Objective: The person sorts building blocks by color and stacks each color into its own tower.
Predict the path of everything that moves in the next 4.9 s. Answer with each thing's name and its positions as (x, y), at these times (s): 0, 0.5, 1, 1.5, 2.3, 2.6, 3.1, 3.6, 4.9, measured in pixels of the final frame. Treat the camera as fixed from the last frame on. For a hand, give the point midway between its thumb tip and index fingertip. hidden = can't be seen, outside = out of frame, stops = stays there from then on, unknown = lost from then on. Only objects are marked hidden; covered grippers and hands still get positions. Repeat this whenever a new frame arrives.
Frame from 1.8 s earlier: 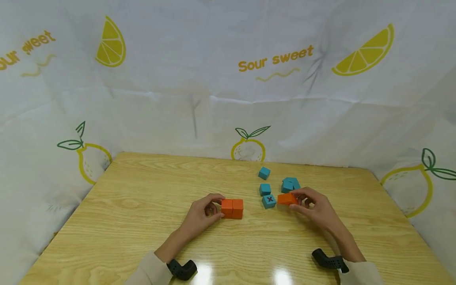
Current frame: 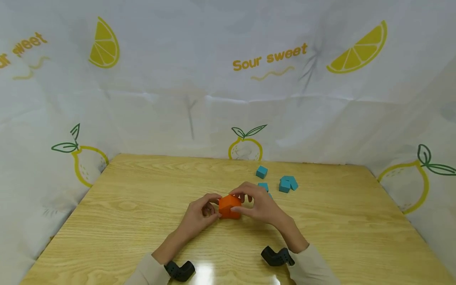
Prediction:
left hand: (227, 208) (226, 207) (226, 208) (226, 207) (227, 208) (227, 208) (225, 206) (218, 202) (279, 219)
right hand: (237, 204) (236, 204) (236, 204) (237, 204) (236, 204) (237, 204) (238, 200) (259, 187) (286, 202)

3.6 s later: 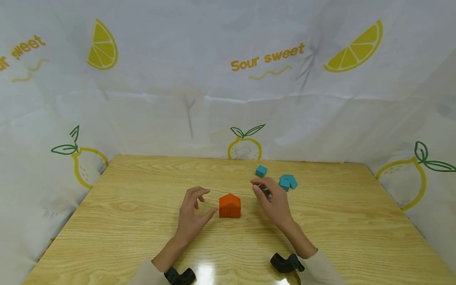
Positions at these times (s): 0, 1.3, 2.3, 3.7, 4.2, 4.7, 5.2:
blue cube with X mark: hidden (267, 198) (266, 201) (267, 207) stops
left hand: (218, 201) (278, 218) (269, 203) (269, 207) stops
right hand: (258, 186) (285, 200) (277, 201) (281, 198) (277, 187) (272, 187) (270, 187)

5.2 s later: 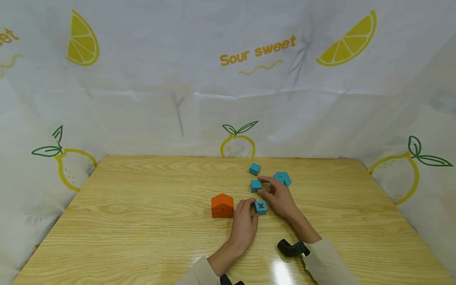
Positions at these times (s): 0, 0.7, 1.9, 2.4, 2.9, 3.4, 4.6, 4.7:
blue cube: (256, 185) (258, 186) (271, 194) (274, 199) (271, 202) (270, 204) stops
right hand: (264, 185) (266, 186) (281, 193) (284, 199) (279, 202) (278, 204) stops

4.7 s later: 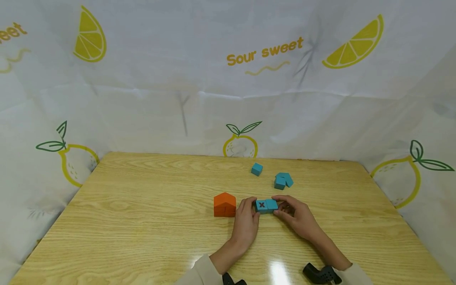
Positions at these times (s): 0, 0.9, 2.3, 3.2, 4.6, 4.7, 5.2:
blue cube: (279, 183) (279, 183) (279, 183) (280, 182) (277, 187) (276, 188) (271, 189)
right hand: (279, 206) (279, 207) (289, 196) (289, 182) (286, 187) (286, 187) (280, 189)

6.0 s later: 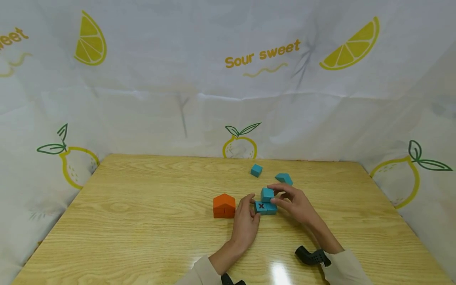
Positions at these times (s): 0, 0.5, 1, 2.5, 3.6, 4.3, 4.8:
blue cube: (267, 195) (264, 201) stops
right hand: (276, 194) (272, 200) (272, 203) (279, 192) (278, 178) (268, 176) (268, 173)

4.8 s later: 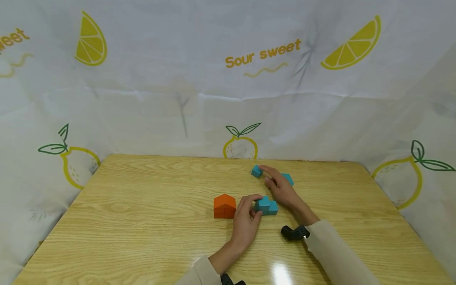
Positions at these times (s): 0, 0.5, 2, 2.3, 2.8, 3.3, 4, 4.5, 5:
blue cube: (256, 171) (258, 175) (265, 181) (268, 182) (275, 195) (275, 201) stops
right hand: (268, 173) (268, 176) (272, 182) (277, 184) (285, 197) (284, 202) (283, 203) (283, 202) (285, 199)

